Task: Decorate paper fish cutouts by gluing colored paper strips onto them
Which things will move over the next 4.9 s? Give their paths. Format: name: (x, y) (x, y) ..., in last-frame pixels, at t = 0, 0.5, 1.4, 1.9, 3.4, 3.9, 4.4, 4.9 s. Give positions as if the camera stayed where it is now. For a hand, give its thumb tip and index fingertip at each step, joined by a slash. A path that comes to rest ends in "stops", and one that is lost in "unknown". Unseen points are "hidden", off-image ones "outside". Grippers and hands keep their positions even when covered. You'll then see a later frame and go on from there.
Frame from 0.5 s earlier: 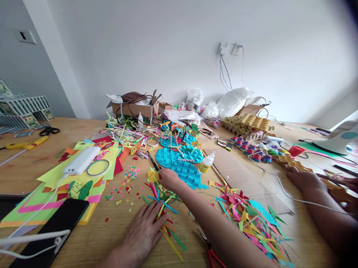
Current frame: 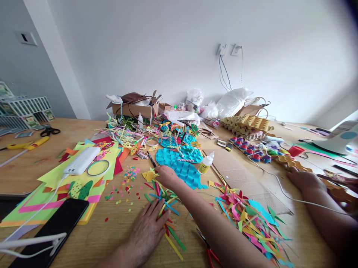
yellow paper fish cutout: (149, 176) (153, 173) (160, 167) (170, 162) (168, 255) (167, 243) (170, 253) hidden
left hand: (159, 225)/(170, 212) (147, 241)/(162, 227) (140, 211)/(153, 206) (142, 219)/(154, 216) (149, 222)/(163, 221) (153, 233)/(163, 230) (159, 254)/(170, 253) (191, 252)/(202, 262)

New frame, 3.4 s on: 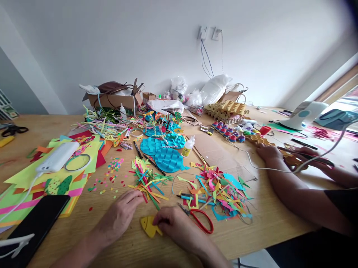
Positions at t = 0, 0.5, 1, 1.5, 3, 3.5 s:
yellow paper fish cutout: (150, 226) (150, 218) (152, 225) hidden (159, 225) (159, 225)
left hand: (133, 204)/(147, 201) (138, 212)/(146, 209) (143, 228)/(153, 225) (170, 221)/(180, 227) (156, 209)/(167, 206) (157, 208)/(166, 206)
right hand: (163, 226)/(150, 228) (162, 218)/(153, 212) (189, 219)/(184, 219) (202, 222)/(198, 219) (203, 181)/(202, 183) (195, 191)/(193, 194)

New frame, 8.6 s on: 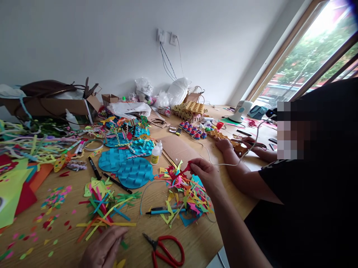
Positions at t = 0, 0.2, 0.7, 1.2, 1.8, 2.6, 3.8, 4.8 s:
yellow paper fish cutout: (120, 264) (120, 264) (120, 264) outside (106, 261) (103, 265) outside outside
glue bottle with yellow label: (156, 153) (156, 153) (156, 153) (156, 153) (156, 153) (156, 153) (157, 153) (97, 234)
red paper scrap: (187, 169) (185, 171) (182, 182) hidden hidden hidden hidden hidden
left hand: (120, 242)/(128, 232) (121, 241)/(128, 230) (107, 245)/(118, 232) outside outside outside outside/(125, 262) outside/(88, 239)
right hand: (190, 165)/(188, 165) (188, 168)/(188, 169) (189, 173)/(185, 170) (160, 163)/(160, 163) (164, 256)/(157, 252) outside/(106, 258) (157, 161)/(159, 155) (89, 265)/(93, 236)

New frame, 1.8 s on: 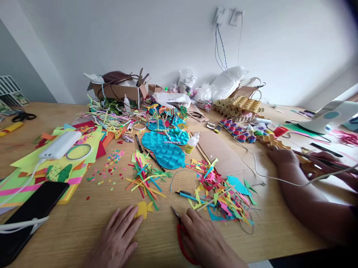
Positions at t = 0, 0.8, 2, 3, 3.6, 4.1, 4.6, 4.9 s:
glue bottle with yellow label: (191, 144) (191, 144) (192, 144) (145, 186) (146, 202) (158, 204) (169, 211) (184, 194)
left hand: (131, 233)/(143, 217) (129, 242)/(145, 219) (145, 223)/(155, 219) (130, 208)/(135, 189) (144, 206)/(153, 190) (154, 205)/(159, 194) (156, 210)/(170, 198) (139, 236)/(146, 240)
right hand: (187, 232)/(181, 227) (151, 221)/(144, 208) (191, 151)/(194, 146) (138, 204)/(141, 187) (144, 220)/(136, 202) (163, 219)/(164, 200) unknown

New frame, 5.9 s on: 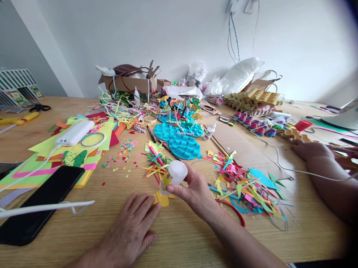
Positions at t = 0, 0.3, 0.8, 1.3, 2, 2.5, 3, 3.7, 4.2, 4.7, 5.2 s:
glue bottle with yellow label: (173, 178) (170, 179) (170, 179) (166, 182) (186, 173) (187, 173) (188, 174) (189, 175) (191, 173) stops
left hand: (150, 226)/(162, 207) (151, 227)/(162, 207) (151, 224)/(159, 205) (151, 223)/(159, 206) (150, 220)/(161, 206) (151, 205)/(157, 205) (158, 189)/(161, 196) (158, 189)/(162, 197) (160, 193)/(162, 189) (164, 184)/(159, 197) (165, 184)/(162, 197)
right hand: (164, 186)/(170, 175) (161, 189)/(169, 179) (159, 191)/(168, 181) (155, 196)/(164, 180) (188, 168)/(185, 163) unknown

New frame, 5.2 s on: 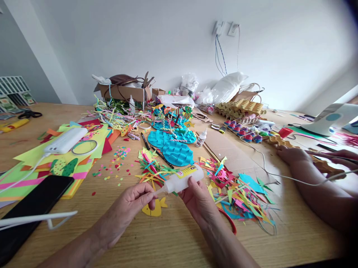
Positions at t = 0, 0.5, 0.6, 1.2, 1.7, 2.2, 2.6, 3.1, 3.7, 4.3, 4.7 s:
left hand: (156, 192)/(154, 205) (156, 194)/(156, 206) (157, 194)/(155, 207) (155, 198)/(151, 208) (153, 197)/(153, 206) (151, 198)/(152, 200) (152, 198)/(155, 204) (149, 197)/(150, 205) (150, 198)/(153, 201) (149, 197)/(153, 202) (146, 196)/(149, 204)

